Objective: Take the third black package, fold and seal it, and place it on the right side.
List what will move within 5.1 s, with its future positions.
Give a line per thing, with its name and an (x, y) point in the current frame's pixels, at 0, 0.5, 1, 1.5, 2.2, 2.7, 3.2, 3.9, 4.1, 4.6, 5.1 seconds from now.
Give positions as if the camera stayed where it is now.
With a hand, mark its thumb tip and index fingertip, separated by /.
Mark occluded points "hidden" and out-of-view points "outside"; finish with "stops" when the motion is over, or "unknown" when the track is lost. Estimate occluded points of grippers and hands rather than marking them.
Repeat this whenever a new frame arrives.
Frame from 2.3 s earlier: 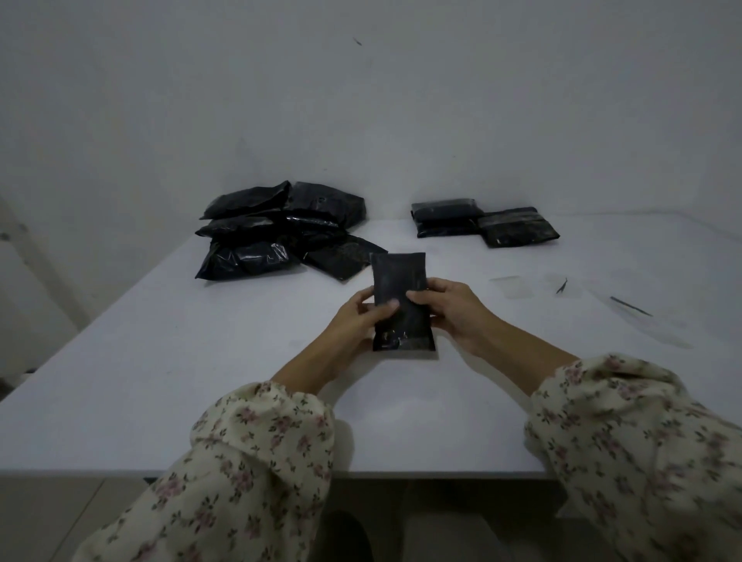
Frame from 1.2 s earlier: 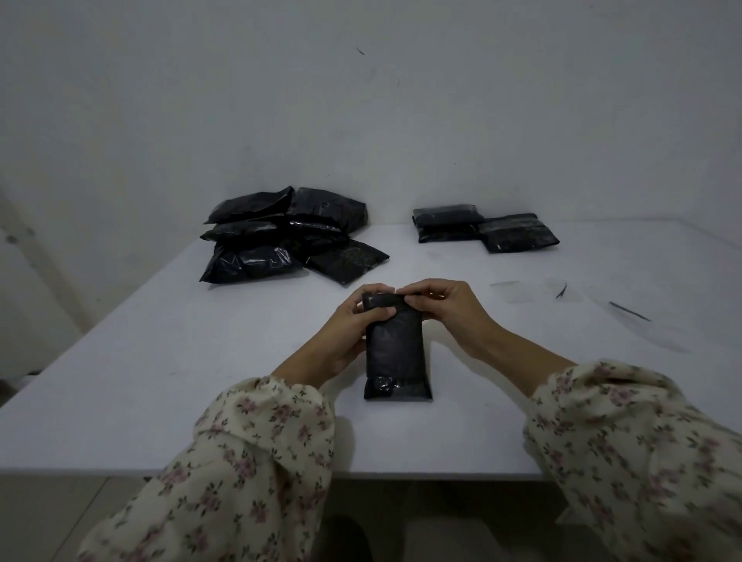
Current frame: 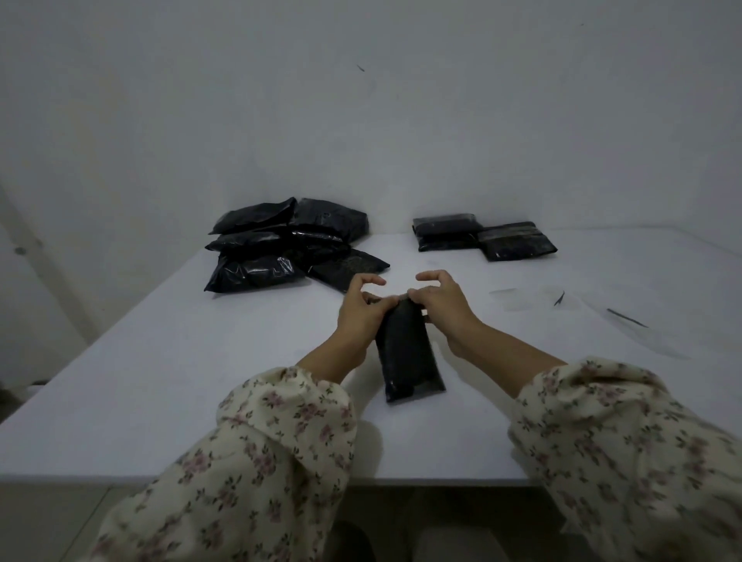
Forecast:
narrow black package: (408, 350) (439, 248) (446, 224) (444, 216) stops
glossy black package: (345, 268) (345, 268) (345, 268) (345, 268) (364, 252) (369, 321) (363, 346) (370, 364) (373, 366) (392, 374) (493, 436)
left hand: (397, 293)/(384, 284) (416, 216)/(420, 223) (424, 276)/(415, 259) (396, 277)/(395, 262) (384, 266)/(384, 263) (351, 291)/(351, 282) (338, 311)/(345, 295) (343, 337)/(344, 329) (341, 339)/(370, 321) (382, 343)/(394, 324) (491, 416)/(505, 384)
right hand: (408, 291)/(413, 279) (436, 255)/(444, 245) (449, 223)/(453, 223) (435, 218)/(435, 226) (382, 269)/(377, 271) (383, 283)/(371, 287) (377, 313)/(378, 306) (398, 341)/(388, 329) (403, 343)/(384, 331) (413, 349)/(400, 346) (519, 399)/(510, 403)

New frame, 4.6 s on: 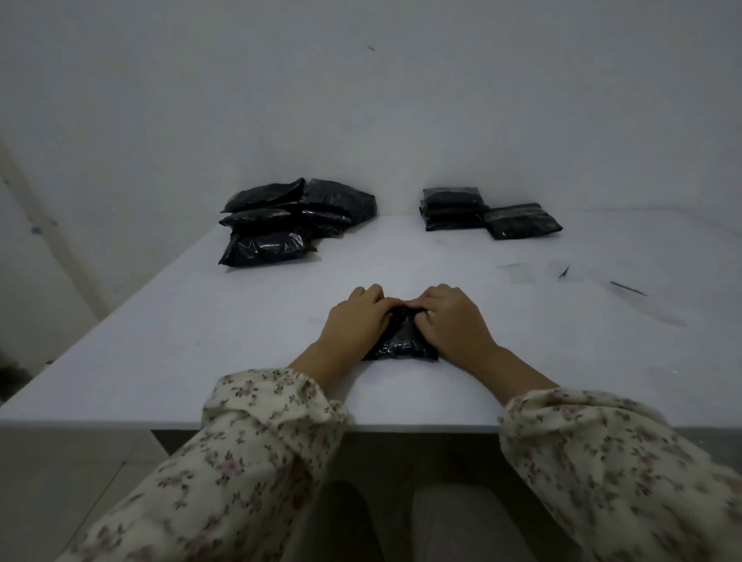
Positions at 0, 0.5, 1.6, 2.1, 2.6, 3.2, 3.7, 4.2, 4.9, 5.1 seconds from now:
glossy black package: (401, 336) (500, 388) (634, 399) (641, 400) (640, 399) (631, 398) (524, 364) (479, 357) stops
clear tape strip: hidden hidden (697, 450) (697, 450) (689, 442) (696, 423) (571, 348) (455, 334) (466, 323) (475, 327)
left hand: (392, 307)/(403, 291) (497, 368)/(510, 340) (621, 374)/(631, 351) (621, 372)/(632, 352) (621, 373)/(631, 352) (613, 371)/(623, 350) (518, 345)/(521, 325) (450, 285)/(472, 324) (450, 320)/(448, 329) (448, 323)/(457, 333)
right hand: (422, 311)/(409, 311) (523, 354)/(515, 357) (652, 357)/(643, 353) (676, 359)/(682, 366) (662, 380)/(669, 372) (670, 371)/(664, 376) (568, 300)/(569, 303) (494, 278)/(501, 273) (513, 316)/(514, 312) (521, 316)/(518, 318)

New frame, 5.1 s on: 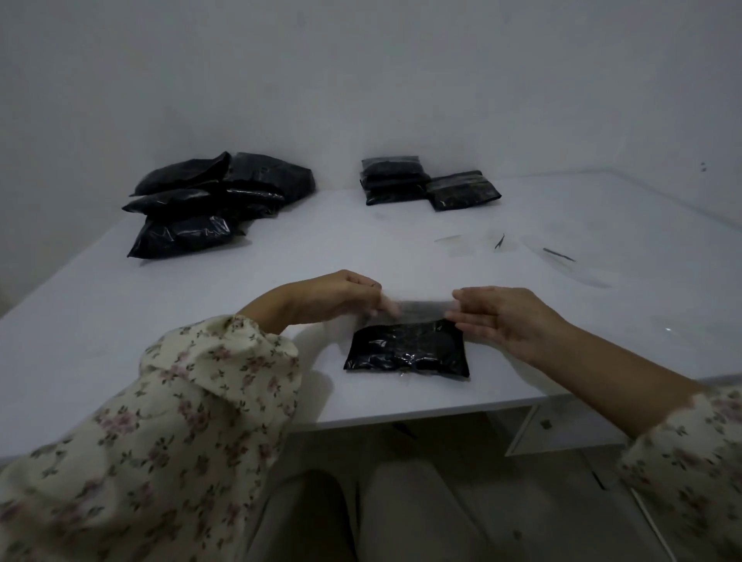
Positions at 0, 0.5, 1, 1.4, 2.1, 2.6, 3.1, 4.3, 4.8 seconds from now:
glossy black package: (408, 344) (408, 344) (408, 344) (408, 344) (408, 344) (403, 339) (407, 329) stops
clear tape strip: (408, 309) (407, 313) (408, 312) (407, 314) (412, 321) (406, 314) (396, 310) (394, 302) (394, 303)
left hand: (379, 307)/(385, 320) (391, 302)/(379, 310) (392, 298)/(368, 310) (391, 304)/(370, 308) (396, 312)/(379, 316) (392, 300)/(380, 315) (354, 300)/(348, 314) (358, 281)/(352, 297) (359, 289)/(351, 300)
right hand: (452, 295)/(451, 296) (440, 312)/(441, 308) (452, 305)/(453, 309) (448, 311)/(451, 319) (458, 334)/(458, 307) (411, 315)/(430, 321) (423, 312)/(424, 304) (417, 306)/(406, 299) (405, 295)/(405, 298)

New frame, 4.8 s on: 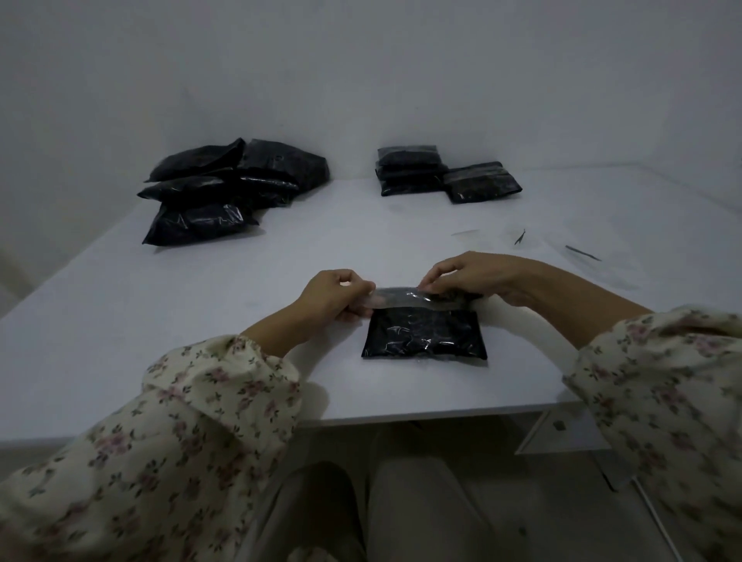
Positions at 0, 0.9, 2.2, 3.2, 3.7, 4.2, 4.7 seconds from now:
glossy black package: (424, 328) (428, 324) (424, 300) (388, 270) (387, 274) (376, 281) (378, 275)
clear tape strip: (409, 299) (414, 303) (424, 283) (388, 253) (396, 250) (390, 246) hidden
left hand: (374, 283)/(365, 294) (379, 287)/(364, 304) (392, 269)/(387, 264) (352, 257)/(362, 258) (369, 206)/(361, 193) (384, 198)/(388, 224) (361, 198)/(380, 222)
right hand: (421, 291)/(421, 294) (414, 293)/(412, 287) (417, 272)/(414, 261) (413, 241)/(427, 237) (419, 233)/(416, 237) (393, 240)/(395, 230) (373, 246)/(375, 249)

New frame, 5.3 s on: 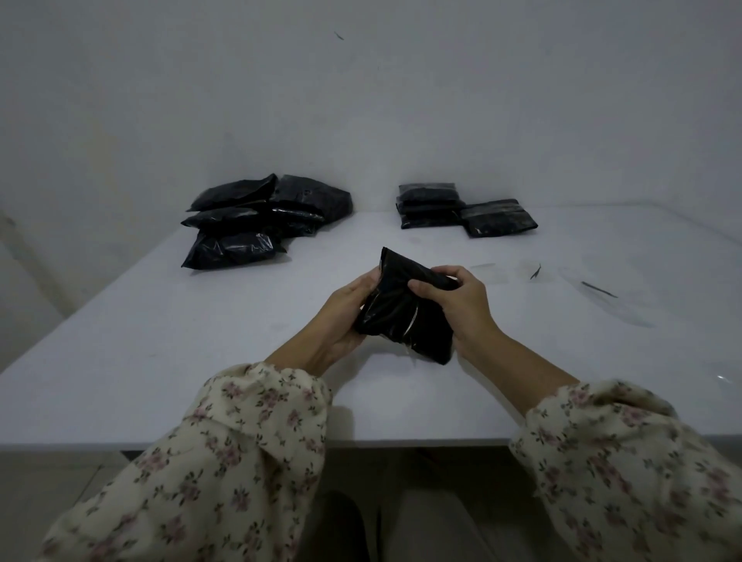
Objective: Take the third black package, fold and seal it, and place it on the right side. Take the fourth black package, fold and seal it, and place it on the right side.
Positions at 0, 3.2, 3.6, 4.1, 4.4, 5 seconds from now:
glossy black package: (408, 306) (485, 204) stops
wide black package: (223, 218) (223, 218) (223, 218) (233, 218) (265, 222) (354, 285)
left hand: (379, 272)/(396, 273) (414, 233)/(406, 222) (301, 246)/(300, 232) (239, 231)/(247, 222) (283, 242)/(286, 239) (332, 264)/(328, 249)
right hand: (405, 284)/(427, 274) (476, 213)/(480, 208) (314, 247)/(319, 229) (281, 221)/(279, 232) (290, 220)/(282, 233) (374, 278)/(382, 239)

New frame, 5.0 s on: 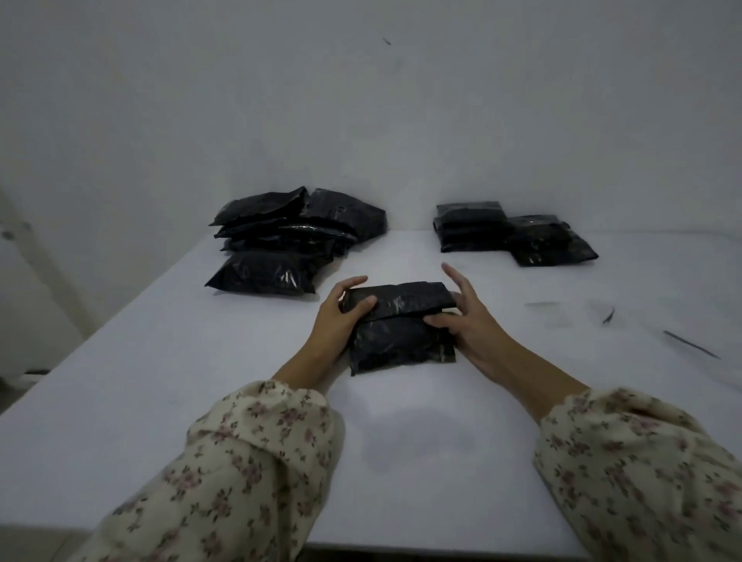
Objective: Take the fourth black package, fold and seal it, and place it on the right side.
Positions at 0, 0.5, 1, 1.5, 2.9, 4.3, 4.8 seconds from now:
wide black package: (399, 326) (415, 342) (394, 362) (413, 358) (443, 372) (650, 396) (713, 453)
left hand: (374, 299)/(370, 280) (381, 305)/(372, 285) (367, 319)/(368, 309) (389, 341)/(395, 316) (484, 395)/(487, 358) (712, 426)/(699, 398) outside
right hand: (423, 318)/(431, 272) (435, 302)/(429, 299) (430, 338)/(424, 317) (453, 331)/(438, 320) (510, 382)/(489, 376) (737, 407)/outside outside

